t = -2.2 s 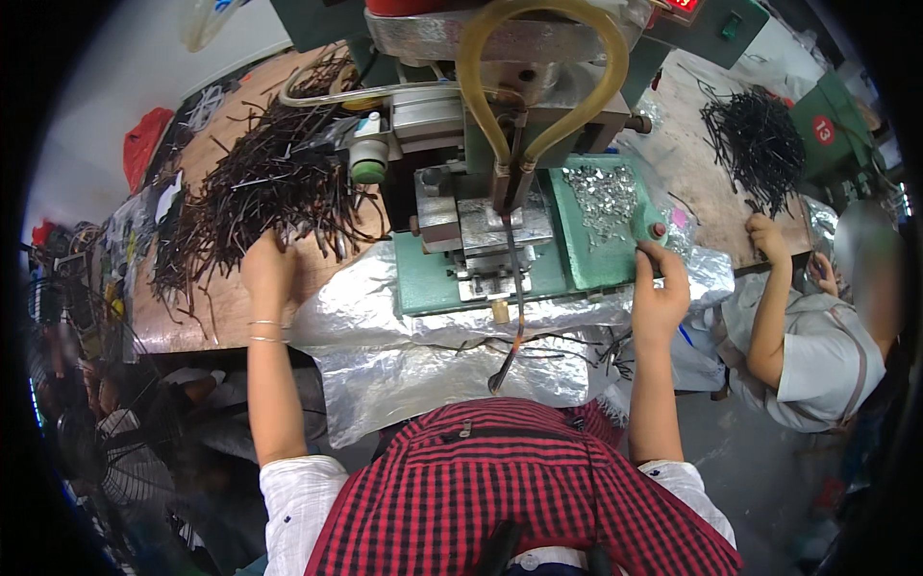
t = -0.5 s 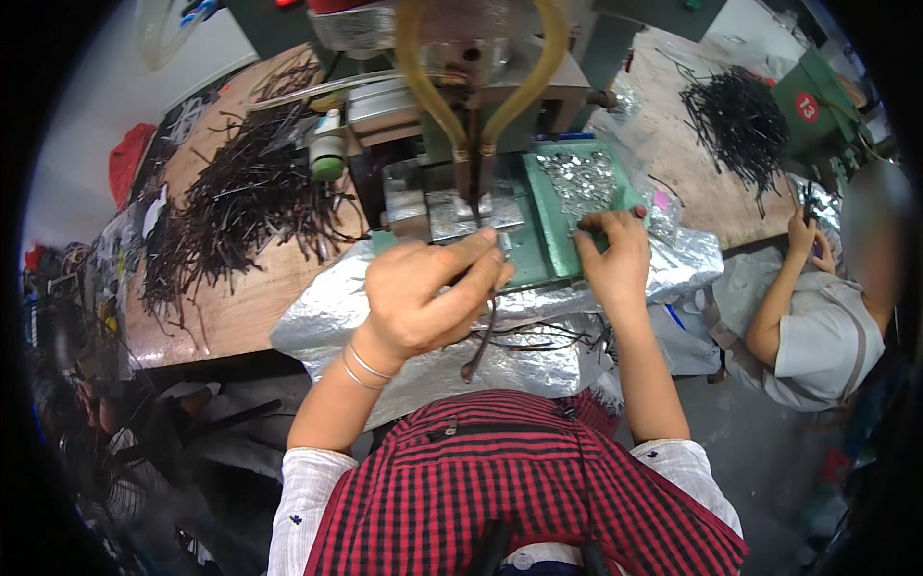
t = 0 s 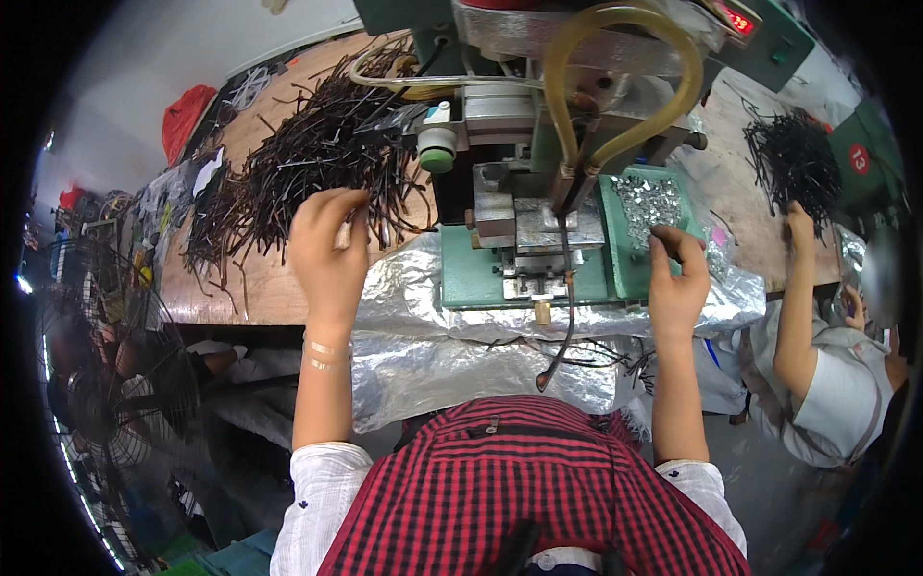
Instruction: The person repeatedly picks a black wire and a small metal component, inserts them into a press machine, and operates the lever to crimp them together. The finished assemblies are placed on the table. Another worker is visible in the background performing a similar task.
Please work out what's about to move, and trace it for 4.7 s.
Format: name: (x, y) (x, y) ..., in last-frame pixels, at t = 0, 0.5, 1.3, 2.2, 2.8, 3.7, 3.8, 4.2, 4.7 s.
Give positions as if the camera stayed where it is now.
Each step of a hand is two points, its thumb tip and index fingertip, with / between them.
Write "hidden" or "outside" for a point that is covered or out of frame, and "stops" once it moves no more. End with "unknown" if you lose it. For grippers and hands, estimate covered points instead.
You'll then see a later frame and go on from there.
left hand: (363, 215)/(363, 203) (362, 198)/(361, 197) (559, 308)/(553, 296) (386, 261)/(382, 245) (383, 199)/(386, 187) (554, 290)/(554, 280) (565, 288)/(561, 282) (559, 287)/(566, 279) (352, 208)/(345, 200)
right hand: (656, 242)/(658, 232) (652, 254)/(656, 239) (587, 238)/(613, 166) (671, 252)/(676, 247) (671, 260)/(671, 248) (585, 236)/(601, 173) (629, 212)/(642, 167) (641, 264)/(646, 254) (659, 244)/(657, 230)

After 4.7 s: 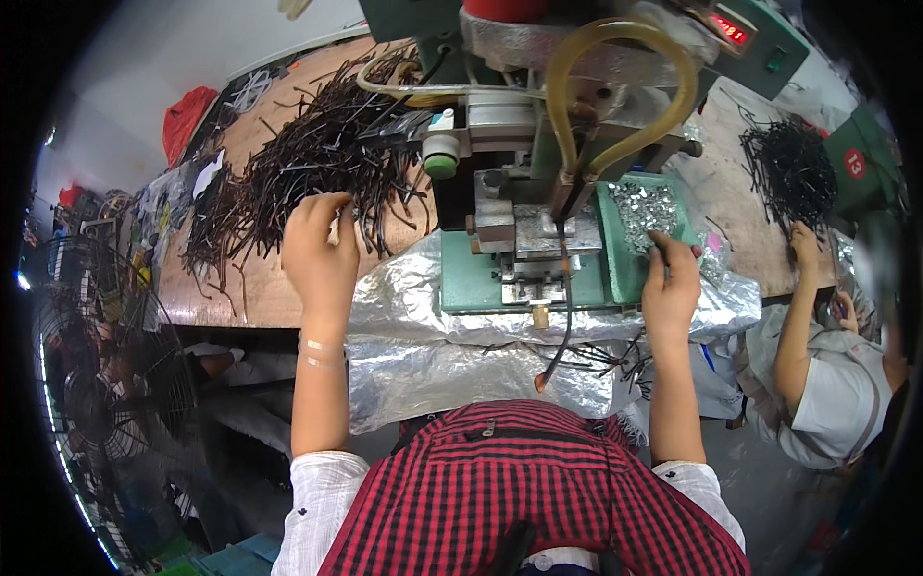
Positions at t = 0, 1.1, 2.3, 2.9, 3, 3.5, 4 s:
dark plastic strip: hidden (366, 208) hidden (476, 296) (476, 296) hidden hidden
dark plastic strip: hidden hidden hidden hidden hidden (341, 183) (348, 153)
left hand: (352, 213)/(346, 205) (355, 191)/(363, 193) (432, 263)/(440, 235) (348, 199)/(342, 189) (342, 208)/(338, 200) (331, 192)/(337, 179) (405, 148)/(414, 133)
right hand: (655, 250)/(653, 236) (566, 215)/(594, 166) (631, 261)/(635, 249) (639, 247)/(639, 235) (642, 248)/(646, 237) (572, 212)/(597, 182) (566, 214)/(600, 156)

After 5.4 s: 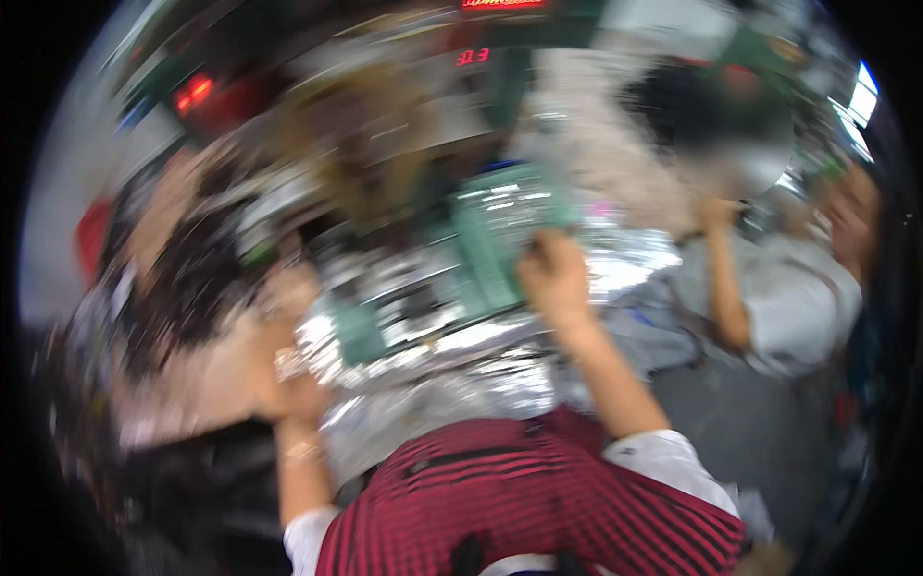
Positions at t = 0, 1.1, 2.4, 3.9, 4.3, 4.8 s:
dark plastic strip: hidden (240, 279) (428, 336) hidden hidden hidden
dark plastic strip with amber tip: hidden hidden hidden (202, 341) (446, 326) (438, 334)
left hand: (312, 333)/(297, 310) (249, 275)/(254, 274) (427, 337)/(431, 324) (236, 284)/(227, 281) (430, 321)/(418, 318) (435, 319)/(426, 314)
right hand: (523, 255)/(526, 244) (420, 240)/(437, 193) (533, 250)/(538, 245) (406, 249)/(429, 186) (466, 247)/(471, 183) (543, 254)/(551, 248)

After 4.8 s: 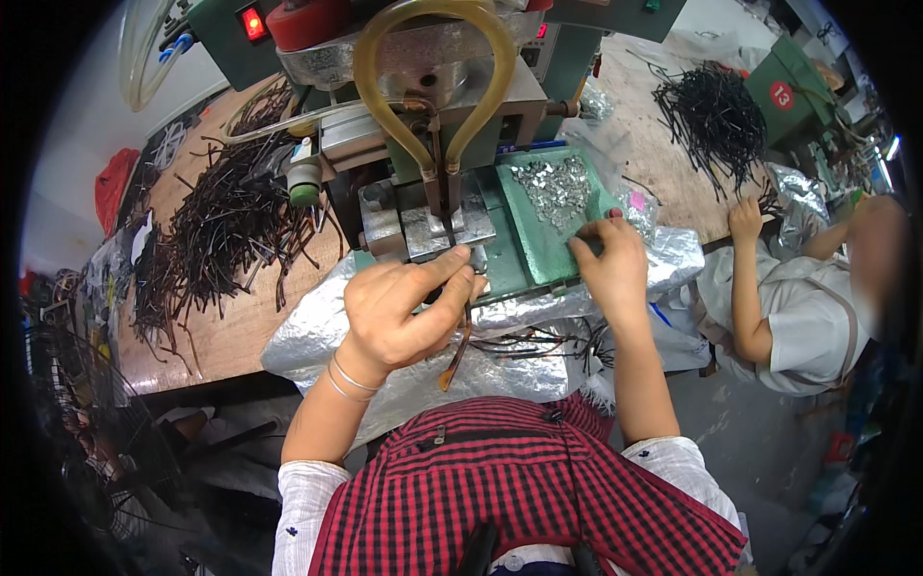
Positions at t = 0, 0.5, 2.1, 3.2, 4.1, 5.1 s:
dark plastic strip with orange band: hidden hidden (337, 264) (351, 335) (430, 367) (388, 339)
white woven sack: hidden hidden hidden (609, 377) (635, 374) (658, 374)
left hand: (473, 285)/(467, 277) (269, 256)/(263, 252) (345, 258)/(333, 236) (349, 326)/(351, 306) (448, 338)/(448, 325) (370, 349)/(363, 340)
right hand: (581, 241)/(589, 235) (576, 224)/(577, 215) (486, 227)/(496, 157) (638, 354)/(642, 353) (572, 404)/(573, 386) (572, 393)/(576, 392)

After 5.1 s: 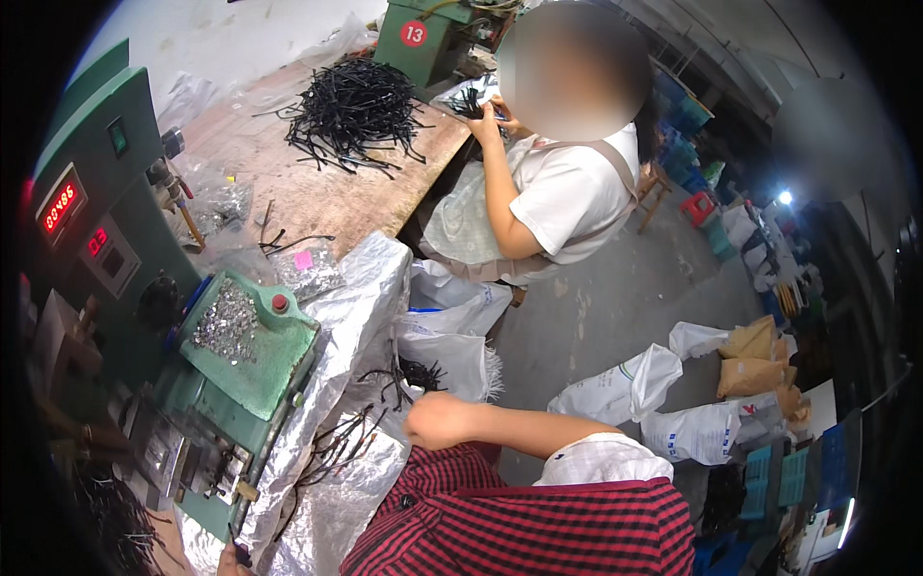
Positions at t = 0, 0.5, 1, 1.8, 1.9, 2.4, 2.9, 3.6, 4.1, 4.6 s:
dark plastic strip with orange band: (234, 547) outside (204, 503) (210, 506) (210, 506) (210, 506) (210, 506) hidden hidden hidden
dark brown plastic strip: hidden hidden hidden hidden hidden hidden (149, 517) (263, 465) (263, 471) (279, 446)
left hand: (237, 561)/(230, 557) (244, 570)/(236, 557) (220, 473)/(202, 471) (229, 520)/(210, 514) (193, 556)/(178, 548) (148, 526)/(140, 524) (128, 519)/(140, 519) (219, 476)/(197, 476) (217, 467)/(200, 469) (127, 527)/(119, 522)
right hand: (417, 438)/(421, 433) (360, 473)/(348, 455) (263, 361)/(251, 345) (270, 353)/(270, 346) (274, 344)/(274, 337) (294, 331)/(286, 324) (172, 416)/(153, 371) (254, 367)/(232, 350) (283, 342)/(275, 332) (272, 335)/(266, 328)

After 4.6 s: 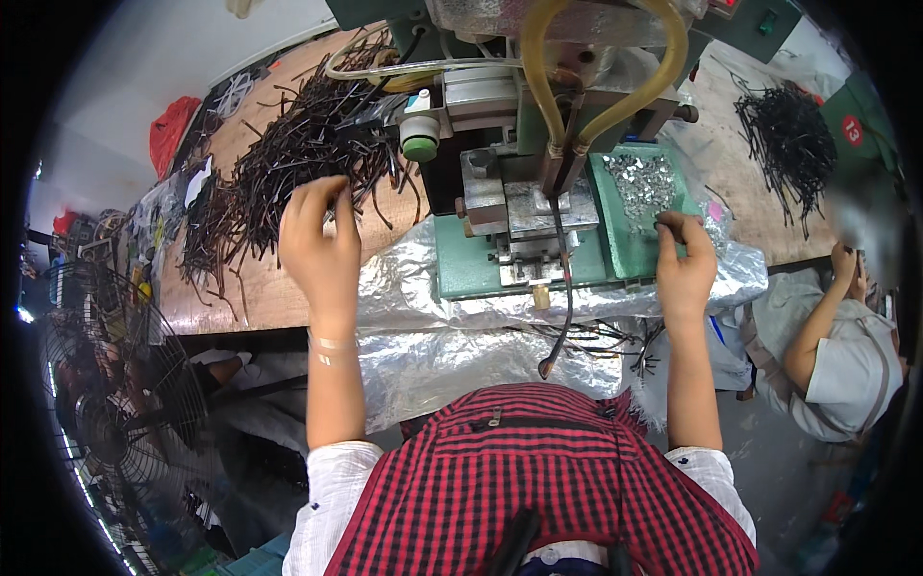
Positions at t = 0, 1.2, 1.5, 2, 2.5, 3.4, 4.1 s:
black and orange plastic strip: hidden (409, 223) (558, 283) (555, 291) (561, 290) (561, 290) hidden
dark reddish plastic strip: hidden hidden hidden hidden hidden (363, 199) (538, 285)
left hand: (352, 194)/(348, 183) (416, 222)/(401, 213) (561, 263)/(562, 256) (558, 263)/(563, 252) (321, 215)/(322, 200) (364, 190)/(375, 194) (562, 269)/(560, 266)
right hand: (660, 227)/(662, 219) (551, 201)/(585, 137) (615, 197)/(625, 146) (643, 235)/(647, 224) (653, 220)/(654, 210) (559, 194)/(585, 153) (657, 222)/(654, 201)

